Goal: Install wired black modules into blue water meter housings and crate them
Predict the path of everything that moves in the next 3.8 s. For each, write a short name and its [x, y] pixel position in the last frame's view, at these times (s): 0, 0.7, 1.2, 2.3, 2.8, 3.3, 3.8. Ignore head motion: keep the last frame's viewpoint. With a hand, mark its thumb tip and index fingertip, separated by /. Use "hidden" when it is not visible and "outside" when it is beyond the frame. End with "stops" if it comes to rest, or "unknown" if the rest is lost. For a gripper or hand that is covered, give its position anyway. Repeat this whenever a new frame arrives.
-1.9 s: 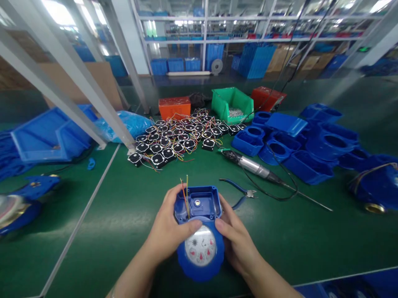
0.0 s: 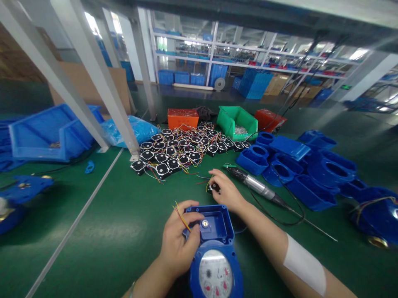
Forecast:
blue water meter with white dial: [213, 252] [212, 261] [213, 269] [212, 266] [209, 265] [211, 266] [213, 265]
wired black module: [215, 188] [212, 182] [206, 199] [219, 222] [214, 226] stops
left hand: [195, 224]/[204, 219] [194, 221]/[193, 199] unknown
right hand: [215, 188]/[211, 185] [212, 187]/[213, 179] [213, 207]/[209, 194] [225, 231]/[218, 217] [222, 232]/[210, 220] [221, 231]/[206, 220] [235, 202]/[227, 194]

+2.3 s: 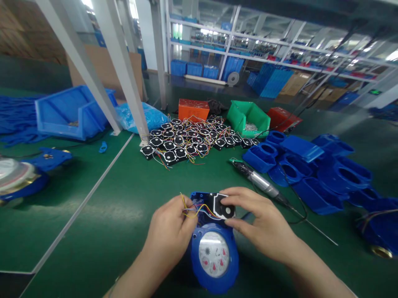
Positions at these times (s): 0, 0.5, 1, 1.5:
wired black module: [224, 207] [218, 210] stops
left hand: [193, 208]/[193, 215] [181, 219]/[182, 228] [183, 220]/[183, 229] [210, 197]/[206, 173]
right hand: [228, 216]/[222, 203] [225, 217]/[214, 205] [223, 217]/[211, 205] [240, 193]/[232, 186]

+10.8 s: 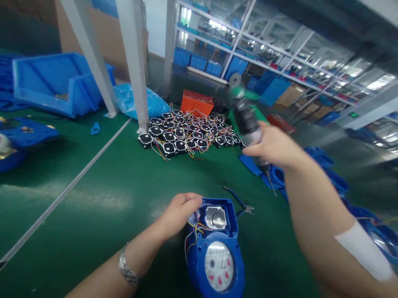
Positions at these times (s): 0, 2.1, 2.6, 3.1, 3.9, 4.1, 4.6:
blue water meter with white dial: [215, 250] [322, 239] [309, 229] stops
electric screwdriver: [250, 128] [234, 168] stops
blue plastic meter housing: hidden [261, 162] [261, 162] [260, 158] [251, 173] [224, 213] [234, 222]
water meter body with dial: [11, 145] [11, 145] [11, 145] [11, 145] [64, 182] [129, 205] [190, 222]
right hand: [242, 159]/[239, 144] [355, 245]/[349, 241] [367, 234]/[387, 234] [259, 168]/[263, 160] [268, 193]/[258, 186] [250, 230]/[239, 228] [261, 224]/[258, 211]

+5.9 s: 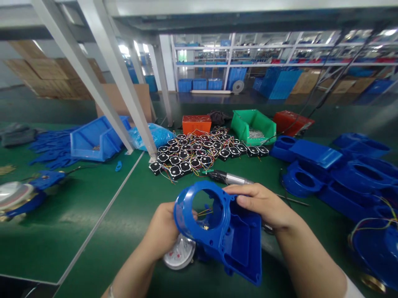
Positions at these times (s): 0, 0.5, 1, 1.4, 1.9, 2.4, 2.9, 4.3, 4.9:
blue plastic meter housing: [221, 229] [217, 228] [210, 230] [205, 232] [197, 229] [194, 223] [191, 222] [202, 235] [200, 232]
water meter body with dial: [181, 250] [177, 246] [173, 249] [173, 252] [174, 250] [173, 250] [173, 250] [180, 244] [181, 240]
left hand: [197, 218]/[196, 223] [194, 214]/[192, 217] [198, 213]/[196, 218] [196, 216]/[196, 218] [189, 211]/[194, 205] [175, 194]/[180, 194] [174, 193]/[181, 185] [172, 235]/[182, 215] [171, 233]/[173, 215]
right hand: [234, 200]/[219, 192] [228, 199]/[214, 195] [222, 201]/[209, 197] [217, 203]/[206, 198] [211, 204]/[200, 199] [207, 200]/[200, 198] [207, 210]/[204, 189] [203, 194]/[206, 203] [217, 198]/[216, 207]

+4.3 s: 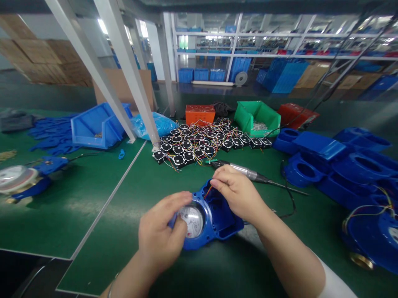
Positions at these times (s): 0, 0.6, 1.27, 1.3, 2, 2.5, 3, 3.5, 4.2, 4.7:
blue plastic meter housing: [210, 217] [206, 215] [217, 232] [217, 232] [218, 232] [218, 232] [225, 235] [230, 235] [226, 234] [227, 234]
water meter body with dial: [190, 223] [190, 221] [216, 248] [217, 247] [213, 251] [214, 251] [227, 255] stops
wired black module: [178, 161] [178, 161] [178, 161] [178, 161] [178, 161] [178, 161] [178, 161] [178, 161] [178, 161] [181, 170]
left hand: [181, 216]/[192, 197] [179, 215]/[180, 199] [219, 227]/[212, 186] [219, 228]/[212, 186] [218, 230]/[213, 188] [219, 227]/[214, 189] [226, 229]/[207, 193] [222, 209]/[228, 195] [173, 161]/[178, 158] [175, 174]/[176, 173]
right hand: [211, 179]/[214, 188] [224, 183]/[222, 192] [229, 193]/[223, 198] [232, 193]/[224, 197] [237, 227]/[229, 204] [252, 233]/[232, 203] [247, 227]/[234, 198] [249, 227]/[234, 200] [251, 230]/[236, 199] [261, 202]/[253, 185]

